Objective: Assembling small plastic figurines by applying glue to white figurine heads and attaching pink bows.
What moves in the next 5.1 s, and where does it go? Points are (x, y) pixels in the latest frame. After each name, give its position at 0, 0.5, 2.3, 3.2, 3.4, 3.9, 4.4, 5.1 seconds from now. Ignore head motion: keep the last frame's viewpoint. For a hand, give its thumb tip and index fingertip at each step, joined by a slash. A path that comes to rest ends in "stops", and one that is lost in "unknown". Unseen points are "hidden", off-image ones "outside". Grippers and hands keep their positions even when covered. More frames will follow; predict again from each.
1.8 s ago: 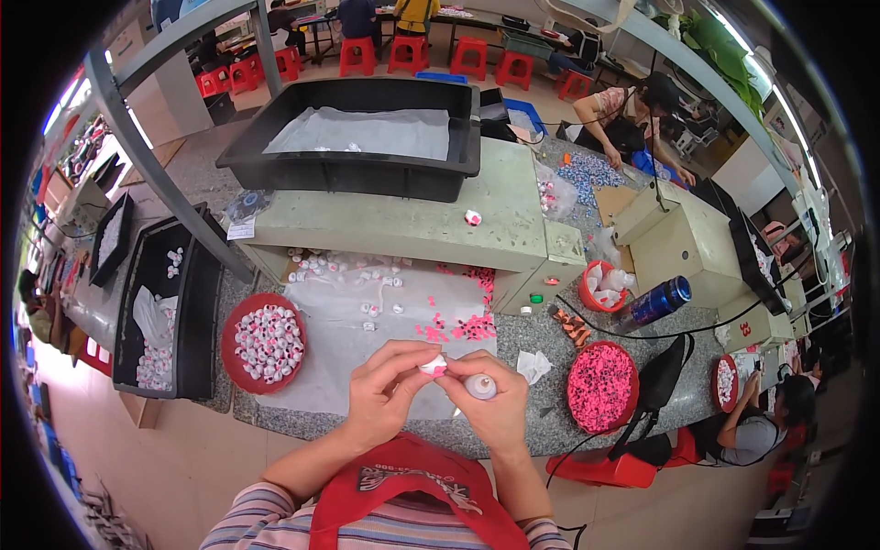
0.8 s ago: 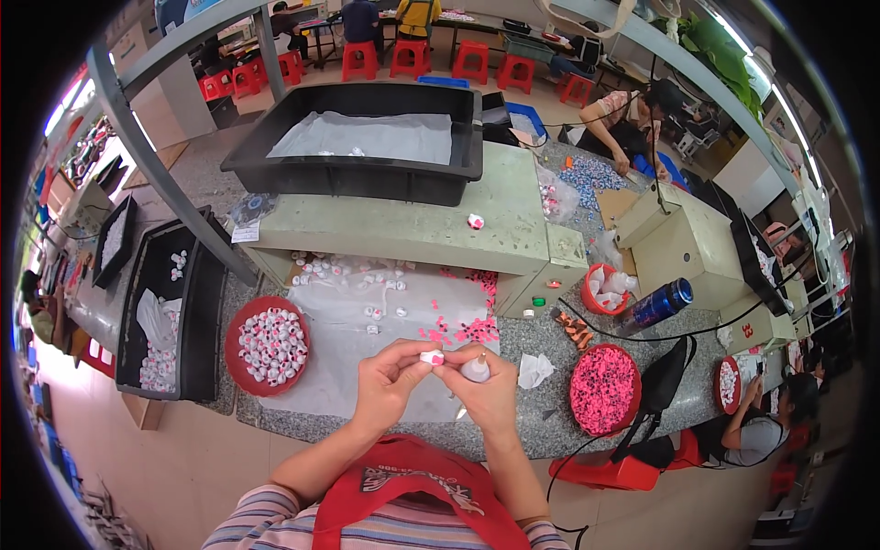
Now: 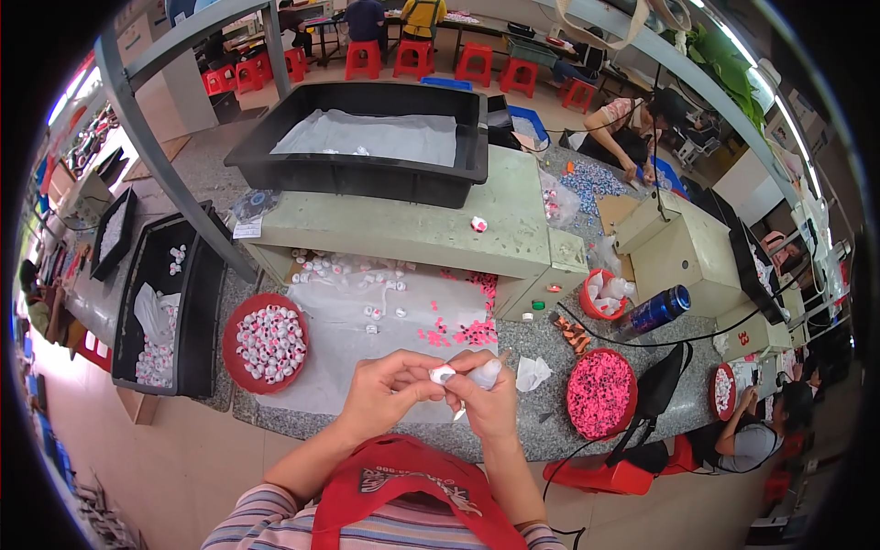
small glue bottle: (485, 374) (424, 367) (491, 417) (490, 415) (491, 416) (489, 414) (449, 340) (454, 357)
white figurine head: (441, 374) (387, 365) hidden hidden hidden hidden hidden hidden
white figurine head: (373, 329) (373, 329) (431, 353) (427, 353) (427, 353) (428, 354) (394, 343) (383, 347)
left hand: (432, 385)/(433, 365) (386, 372)/(384, 363) (430, 368)/(430, 335) (423, 370)/(426, 335) (422, 369)/(425, 336) (421, 369)/(426, 336) (391, 360)/(391, 332) (382, 361)/(381, 334)
right hand: (447, 377)/(453, 371) (398, 369)/(397, 365) (476, 406)/(491, 391) (475, 405)/(489, 391) (477, 406)/(491, 391) (477, 408)/(486, 393) (444, 339)/(451, 332) (446, 358)/(449, 350)

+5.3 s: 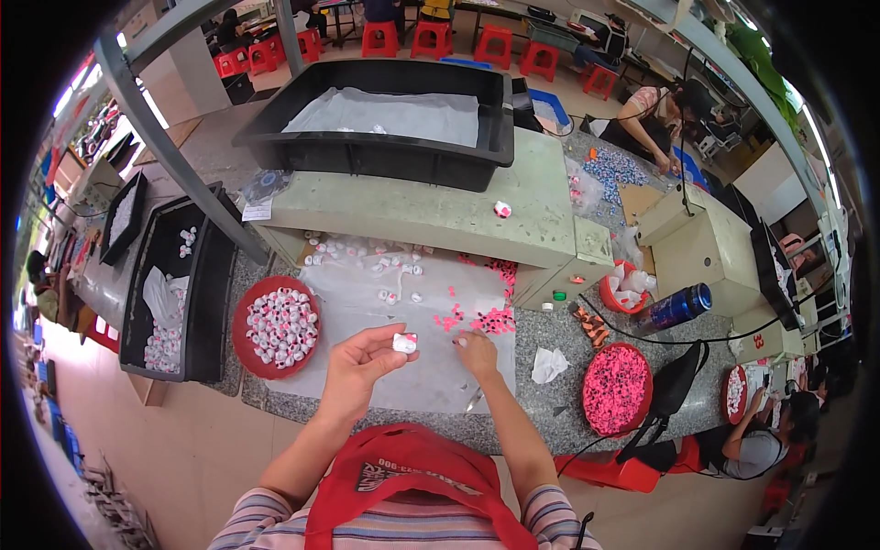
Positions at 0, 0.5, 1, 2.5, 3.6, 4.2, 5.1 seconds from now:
small glue bottle: (463, 342) (482, 373) (487, 387) (452, 382) (507, 425) stops
white figurine head: (404, 342) (432, 346) (437, 365) hidden hidden hidden hidden
white figurine head: (392, 297) (392, 297) (392, 297) hidden (453, 353) (446, 350) (441, 351)
small pink bow: (457, 341) (436, 361) (444, 369) hidden hidden hidden hidden
left hand: (401, 358)/(402, 328) (427, 360)/(431, 331) (433, 376)/(440, 349) (394, 309)/(393, 300) (451, 370)/(453, 334) (443, 367)/(446, 334) (433, 368)/(437, 334)
right hand: (457, 348)/(459, 340) (443, 367)/(446, 359) (446, 374)/(456, 359) (429, 379)/(433, 366) (494, 414)/(506, 400) unknown

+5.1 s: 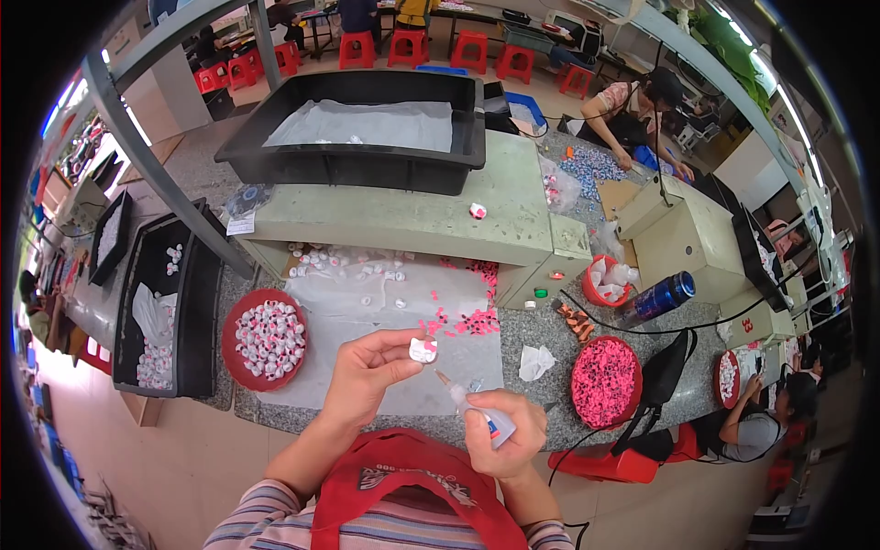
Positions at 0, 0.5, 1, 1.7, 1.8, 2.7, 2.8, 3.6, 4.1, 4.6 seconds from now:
small glue bottle: (485, 418) (483, 347) (455, 341) (477, 376) (474, 379) (459, 358) (457, 369) (433, 365) (461, 368) (481, 401)
white figurine head: (424, 351) (401, 338) (405, 339) (430, 357) (427, 359) (418, 343) (421, 344) (293, 330) hidden hidden
white figurine head: (400, 304) (400, 304) (400, 304) (400, 304) (400, 304) (400, 304) (400, 304) (400, 304) (405, 315) (414, 339)
small pink bow: hidden hidden hidden (437, 360) (434, 362) (424, 347) (422, 350) hidden hidden hidden
left hand: (416, 367)/(419, 334) (397, 355)/(398, 324) (402, 354)/(402, 327) (423, 376)/(429, 348) (420, 372)/(425, 346) (413, 347)/(418, 332) (410, 342)/(417, 329) (295, 338)/(287, 325) (396, 310)/(399, 300) (413, 355)/(407, 322)
right hand: (470, 408)/(480, 395) (481, 351)/(483, 339) (450, 344)/(459, 336) (441, 367)/(448, 359) (439, 369)/(445, 359) (429, 353)/(434, 339) (426, 355)/(435, 340) (407, 366)/(411, 362) (437, 370)/(447, 355) (461, 394)/(477, 373)

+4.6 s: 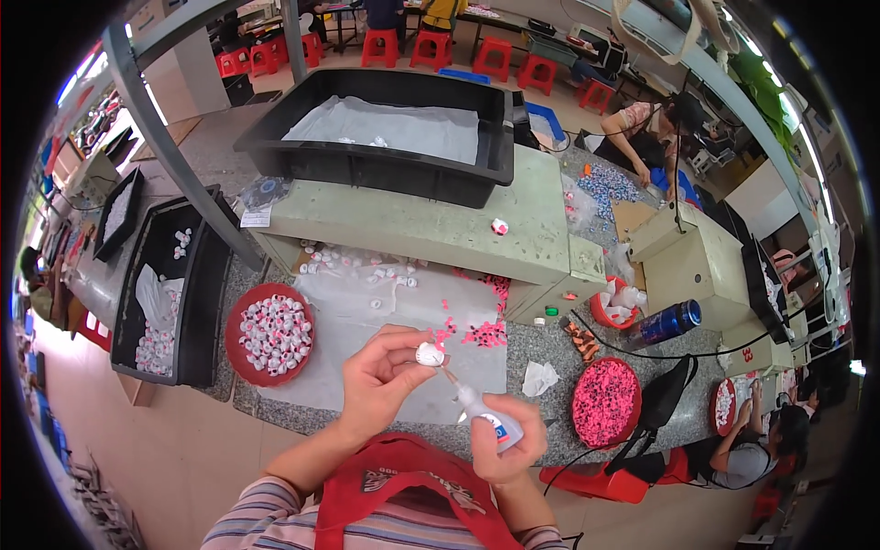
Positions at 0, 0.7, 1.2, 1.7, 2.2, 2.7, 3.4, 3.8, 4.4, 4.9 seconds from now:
small glue bottle: (492, 421) (489, 433) (495, 432) (493, 376) (492, 343) (461, 343) (475, 342) (501, 391) (506, 400) (497, 402)
white figurine head: (430, 355) (434, 362) (430, 358) (427, 361) (416, 346) (415, 353) (409, 364) (447, 364) (452, 373) (452, 377)
left hand: (428, 370)/(424, 337) (431, 379)/(429, 348) (425, 376)/(424, 344) (422, 379)/(422, 346) (415, 363)/(415, 333) (414, 368)/(414, 343) (406, 379)/(406, 351) (442, 377)/(445, 351) (444, 385)/(451, 364) (445, 390)/(453, 367)

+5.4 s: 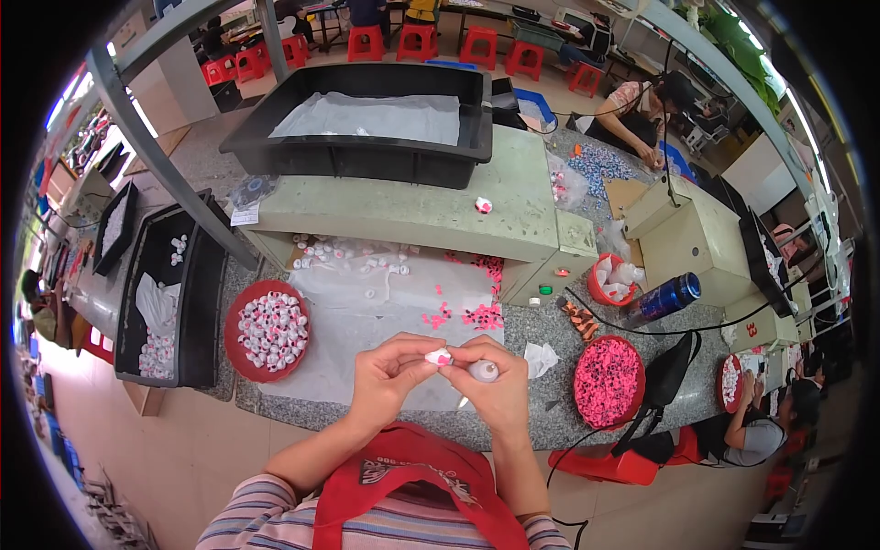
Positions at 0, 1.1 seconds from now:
small glue bottle: (484, 370) (411, 342)
white figurine head: (439, 357) (373, 341)
left hand: (433, 364)/(437, 345) (366, 348)/(364, 336)
right hand: (444, 367)/(449, 350) (382, 346)/(385, 342)

